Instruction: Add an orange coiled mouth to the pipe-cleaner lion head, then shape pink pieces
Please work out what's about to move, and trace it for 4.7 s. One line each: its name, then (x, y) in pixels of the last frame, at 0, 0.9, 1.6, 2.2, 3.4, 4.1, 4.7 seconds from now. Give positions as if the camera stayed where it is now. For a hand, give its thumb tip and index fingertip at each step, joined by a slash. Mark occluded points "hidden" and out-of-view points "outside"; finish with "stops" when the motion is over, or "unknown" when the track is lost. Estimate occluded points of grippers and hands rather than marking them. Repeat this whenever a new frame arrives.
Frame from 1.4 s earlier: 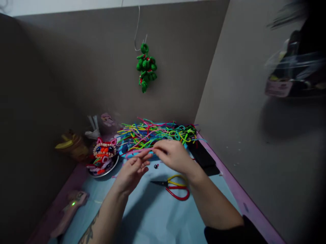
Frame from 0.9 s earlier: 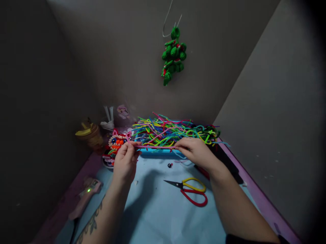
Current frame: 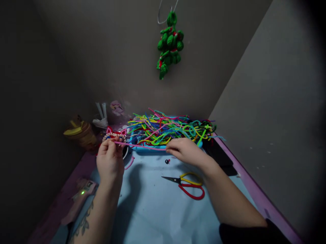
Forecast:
long pink pipe cleaner: (144, 147) (139, 140) (136, 143) (139, 153) (151, 164) (158, 171) (161, 183)
left hand: (115, 138)/(114, 142) (107, 140)/(101, 143) (98, 138)/(107, 131) (99, 140)/(105, 130) (132, 142)/(134, 142) (152, 156)/(156, 150) (152, 151)/(152, 148)
right hand: (167, 150)/(166, 153) (177, 135)/(178, 138) (171, 143)/(171, 145) (171, 152)/(171, 154) (172, 140)/(174, 139) (158, 154)/(159, 149) (160, 154)/(161, 154)

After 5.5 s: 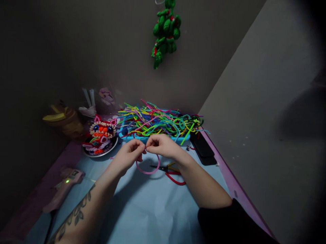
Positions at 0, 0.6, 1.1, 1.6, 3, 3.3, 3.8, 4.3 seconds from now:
long pink pipe cleaner: (148, 173) (148, 170) (150, 168) (150, 166) (152, 168) (152, 171) (151, 174) (150, 174)
left hand: (148, 145)/(145, 150) (144, 143)/(144, 149) (143, 146)/(144, 137) (148, 147)/(138, 140) (146, 146)/(140, 138) (148, 150)/(145, 144) (144, 147)/(142, 141) (143, 146)/(144, 143)
right hand: (148, 150)/(147, 150) (146, 146)/(145, 149) (149, 144)/(148, 147) stops

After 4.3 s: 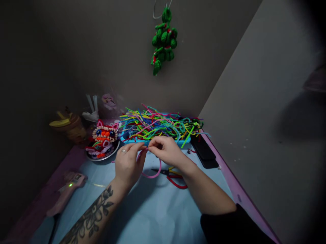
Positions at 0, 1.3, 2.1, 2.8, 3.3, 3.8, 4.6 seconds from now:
long pink pipe cleaner: (151, 177) (153, 173) (149, 176) (146, 175) (146, 165) stops
left hand: (144, 150)/(145, 147) (147, 149)/(142, 145) (146, 149)/(145, 152) (145, 149)/(143, 155) (143, 147)/(143, 151) (144, 146)/(142, 151) (144, 150)/(144, 156)
right hand: (150, 148)/(149, 151) (150, 146)/(147, 145) (147, 148)/(147, 150) (147, 150)/(145, 152) (147, 145)/(149, 148) (147, 148)/(147, 147) (146, 157)/(148, 156)

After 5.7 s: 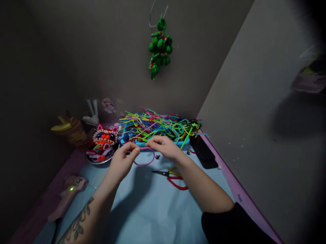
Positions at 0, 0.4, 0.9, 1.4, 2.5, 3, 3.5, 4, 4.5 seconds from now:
long pink pipe cleaner: (144, 165) (146, 157) (145, 164) (146, 155) (147, 161) (143, 166) (144, 161) (145, 169) (144, 157)
left hand: (141, 149)/(139, 153) (142, 150)/(143, 154) (144, 150)/(141, 155) (144, 150)/(144, 155) (143, 147)/(143, 150) (140, 145)/(136, 151) (137, 144)/(136, 144) (141, 146)/(139, 149) (134, 140)/(137, 140)
right hand: (147, 144)/(145, 148) (145, 152)/(147, 152) (145, 147)/(147, 149) (146, 148)/(149, 149) (146, 145)/(147, 149) (146, 142)/(146, 145) (148, 142)/(151, 145) (146, 144)/(149, 149) (151, 138)/(155, 143)

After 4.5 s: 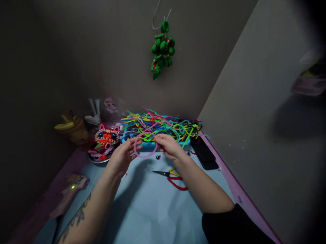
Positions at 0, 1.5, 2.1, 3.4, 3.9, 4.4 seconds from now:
long pink pipe cleaner: (145, 157) (147, 166) (145, 172) (144, 154) (150, 186) (151, 192)
left hand: (135, 139)/(139, 140) (143, 146)/(141, 145) (145, 150)/(143, 150) (138, 144)/(136, 145) (141, 169)/(140, 171) (139, 179)/(143, 177)
right hand: (152, 138)/(156, 143) (149, 143)/(151, 144) (147, 150)/(147, 148) (155, 136)/(156, 133) (159, 125)/(158, 127) (153, 130)/(147, 129)

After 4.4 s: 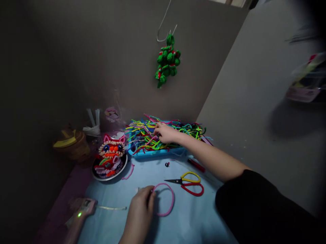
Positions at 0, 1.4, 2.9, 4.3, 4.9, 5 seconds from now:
long pink pipe cleaner: (172, 205) (169, 213) (174, 214) (172, 233) (176, 228) (176, 227)
left hand: (156, 192)/(159, 189) (161, 189)/(157, 184) (167, 197)/(168, 200) (166, 193)/(164, 200) (169, 192)/(167, 198) (168, 192)/(166, 199)
right hand: (159, 137)/(153, 136) (170, 184)/(171, 186) (174, 193)/(174, 199) (170, 200)/(169, 207) (172, 192)/(172, 195) (172, 192)/(171, 193)

